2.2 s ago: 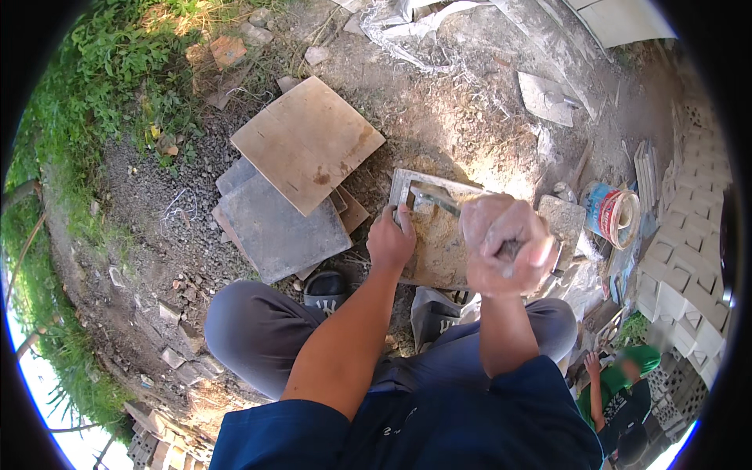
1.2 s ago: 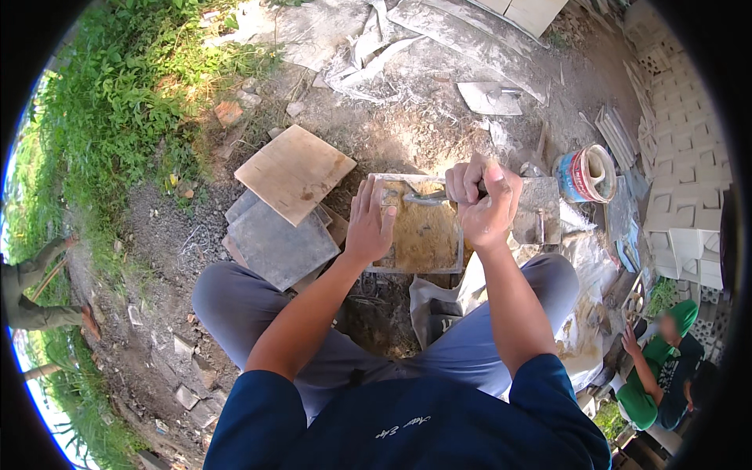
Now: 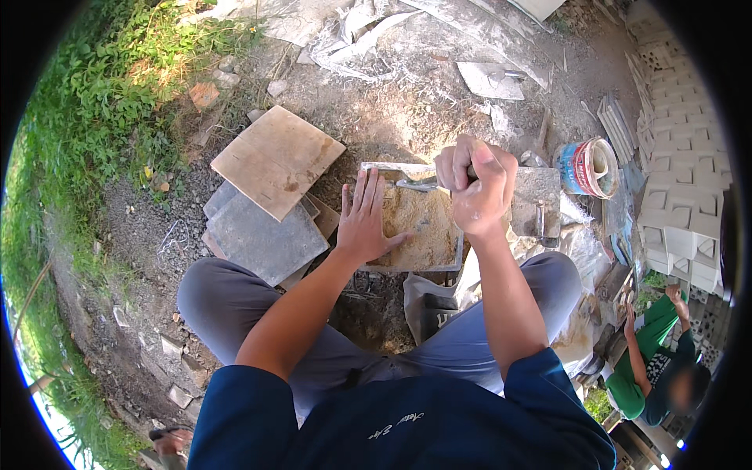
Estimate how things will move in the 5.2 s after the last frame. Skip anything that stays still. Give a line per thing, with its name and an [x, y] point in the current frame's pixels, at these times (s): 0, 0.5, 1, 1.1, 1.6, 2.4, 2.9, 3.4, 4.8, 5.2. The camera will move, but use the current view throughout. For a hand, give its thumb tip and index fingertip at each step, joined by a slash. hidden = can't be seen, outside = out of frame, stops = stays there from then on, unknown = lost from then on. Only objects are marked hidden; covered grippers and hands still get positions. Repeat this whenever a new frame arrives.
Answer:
flat-headed metal tamping tool: [437, 182] [435, 185] [436, 189] [449, 190] [455, 186] [441, 182] [448, 192] [444, 193] stops
right hand: [481, 141]/[467, 187] [481, 144]/[471, 191] [491, 164]/[472, 204] [512, 171]/[483, 212] [496, 156]/[480, 199] [475, 152]/[461, 191] [482, 154]/[468, 199] [473, 145]/[466, 190] [484, 147]/[467, 192] [473, 151]/[465, 194]

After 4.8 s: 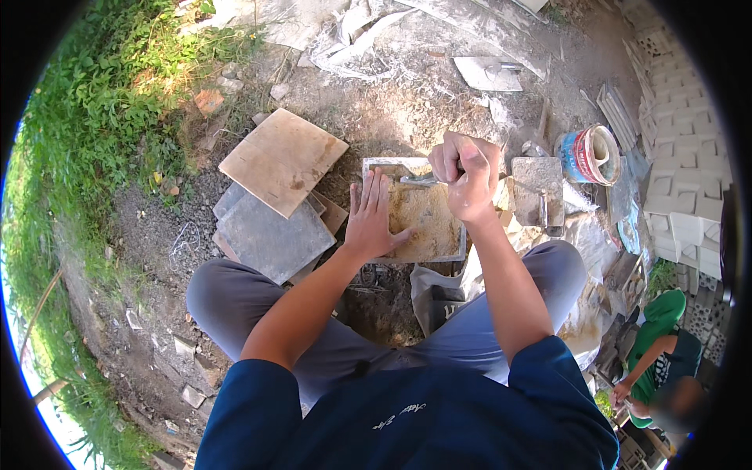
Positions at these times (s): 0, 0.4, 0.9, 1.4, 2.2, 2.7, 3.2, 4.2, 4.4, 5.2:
flat-headed metal tamping tool: [434, 179] [428, 180] [428, 177] [452, 167] [485, 198] [510, 268] [457, 287] [501, 259] [500, 251] [510, 258]
right hand: [466, 135]/[456, 181] [455, 140]/[455, 183] [458, 146]/[457, 189] [500, 115]/[477, 152] [503, 152]/[493, 182] [585, 259]/[533, 264] [521, 269]/[478, 284] [549, 243]/[529, 236] [521, 234]/[518, 231] [535, 239]/[535, 240]

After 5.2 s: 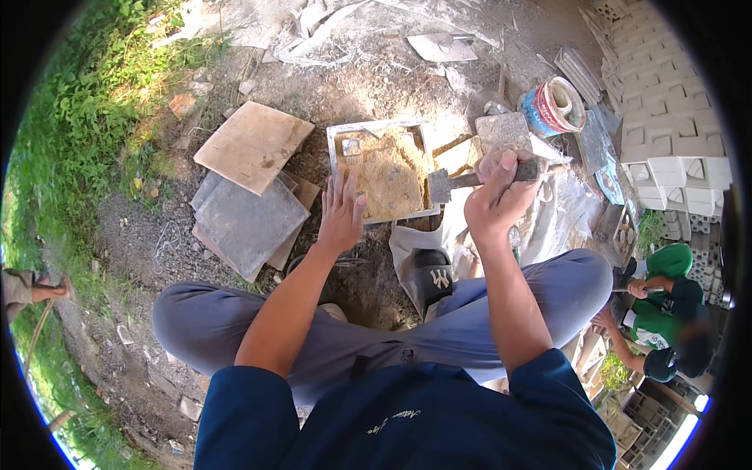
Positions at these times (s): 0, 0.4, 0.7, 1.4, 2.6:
flat-headed metal tamping tool: [477, 180] [465, 178] [462, 176] [477, 171] [471, 178]
right hand: [497, 156]/[497, 157] [478, 153]/[478, 154] [467, 151]/[469, 153] [496, 145]/[497, 153] [477, 156]/[481, 158]

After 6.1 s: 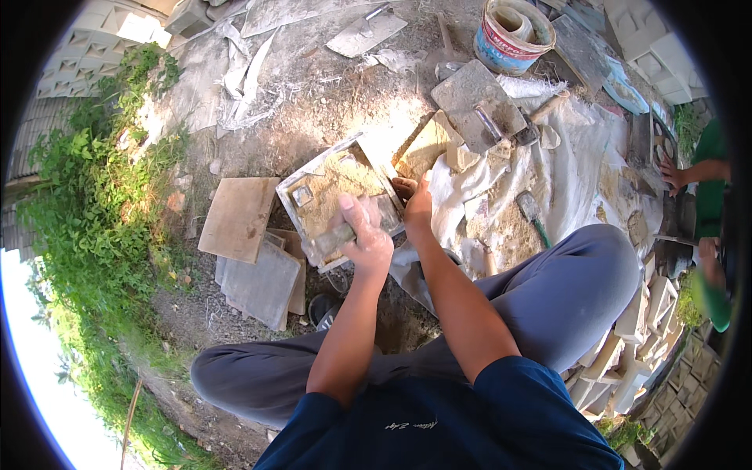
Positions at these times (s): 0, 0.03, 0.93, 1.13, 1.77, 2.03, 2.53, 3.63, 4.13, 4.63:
flat-headed metal tamping tool: [350, 230] [345, 238] [347, 238] [333, 241] [302, 200] [304, 193] [298, 178] [316, 197] [313, 200] [317, 182]
left hand: [345, 197]/[358, 223] [344, 196]/[358, 223] [345, 199]/[360, 233] [331, 197]/[348, 228] [253, 233]/[306, 195] [265, 205]/[310, 186] [261, 189]/[308, 186] [295, 204]/[329, 194] [292, 194]/[324, 193] [284, 200]/[321, 195]

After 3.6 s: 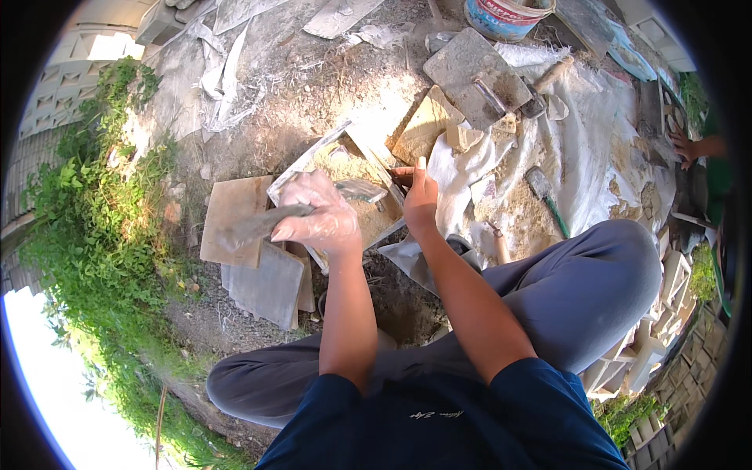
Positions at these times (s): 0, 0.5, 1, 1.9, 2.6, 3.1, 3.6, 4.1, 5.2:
flat-headed metal tamping tool: [303, 210] [302, 213] [303, 193] [282, 226] [289, 230] [289, 220] [295, 204] [274, 259] [294, 235]
left hand: [278, 227]/[320, 201] [275, 215]/[314, 200] [266, 224]/[311, 203] [225, 271]/[284, 219] [239, 272]/[302, 232] [238, 254]/[303, 228] [247, 236]/[310, 218] [241, 312]/[296, 251] [258, 270]/[306, 229]

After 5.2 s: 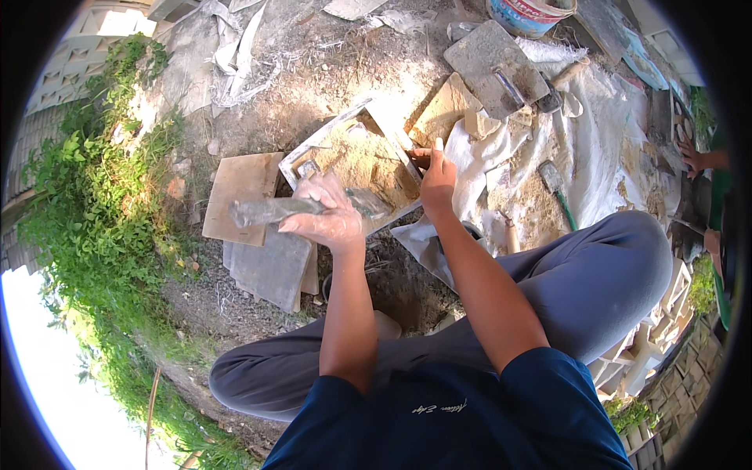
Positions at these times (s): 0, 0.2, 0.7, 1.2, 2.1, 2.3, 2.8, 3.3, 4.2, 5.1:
flat-headed metal tamping tool: [310, 209] [309, 224] [311, 208] [315, 208] [321, 245] [322, 239] [321, 228] [339, 240] [347, 265] [354, 266]
left hand: [270, 243]/[321, 205] [268, 270]/[326, 217] [267, 250]/[327, 205] [272, 249]/[328, 204] [352, 188]/[346, 179] [307, 192]/[287, 192] [323, 191]/[307, 191] [320, 192]/[316, 193] [316, 193]/[323, 201] [317, 193]/[323, 202]
right hand: [433, 145]/[413, 155] [435, 147]/[414, 156] [435, 143]/[414, 154] [437, 144]/[416, 155] [286, 203]/[321, 208] [280, 172]/[335, 207] [293, 168]/[344, 204] [394, 154]/[385, 232] [331, 240]/[388, 269] [332, 239]/[384, 265]

